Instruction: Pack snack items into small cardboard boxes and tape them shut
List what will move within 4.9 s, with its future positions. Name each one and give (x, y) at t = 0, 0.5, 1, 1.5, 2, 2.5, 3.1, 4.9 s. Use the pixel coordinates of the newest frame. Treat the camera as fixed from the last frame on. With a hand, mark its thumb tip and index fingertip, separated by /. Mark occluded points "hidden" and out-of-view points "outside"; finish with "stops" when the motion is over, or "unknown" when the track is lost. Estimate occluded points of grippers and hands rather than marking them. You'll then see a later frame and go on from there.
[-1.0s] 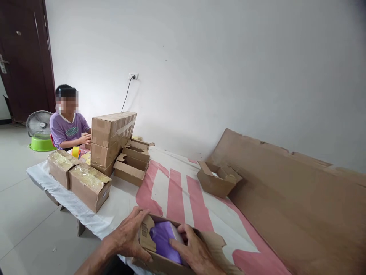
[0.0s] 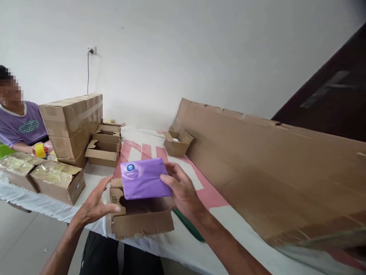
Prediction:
purple tissue pack: (145, 179) (128, 167) (128, 165) (128, 157) (124, 164) (129, 153) (113, 156) (111, 151)
left hand: (120, 209)/(116, 176) (120, 180)/(117, 157) (120, 174)/(118, 153) (123, 164)/(122, 146) (119, 170)/(118, 159) (125, 160)/(123, 144) (113, 164)/(105, 149) (113, 155)/(101, 143)
right hand: (160, 173)/(160, 168) (142, 163)/(139, 160) (138, 164)/(138, 158) (135, 161)/(137, 152) (130, 167)/(132, 161) (135, 159)/(137, 148) (155, 177)/(156, 164) (164, 187)/(155, 187)

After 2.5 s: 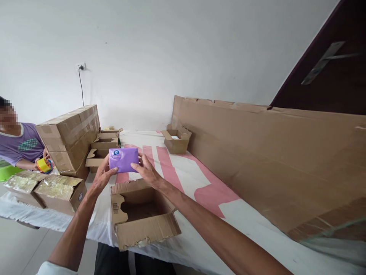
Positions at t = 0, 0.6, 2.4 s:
purple tissue pack: (124, 160) (110, 165) (112, 159)
left hand: (119, 167)/(117, 151) (111, 172)/(103, 159) (114, 162)/(102, 152)
right hand: (131, 164)/(133, 153) (153, 180)/(153, 167) (165, 189)/(158, 189)

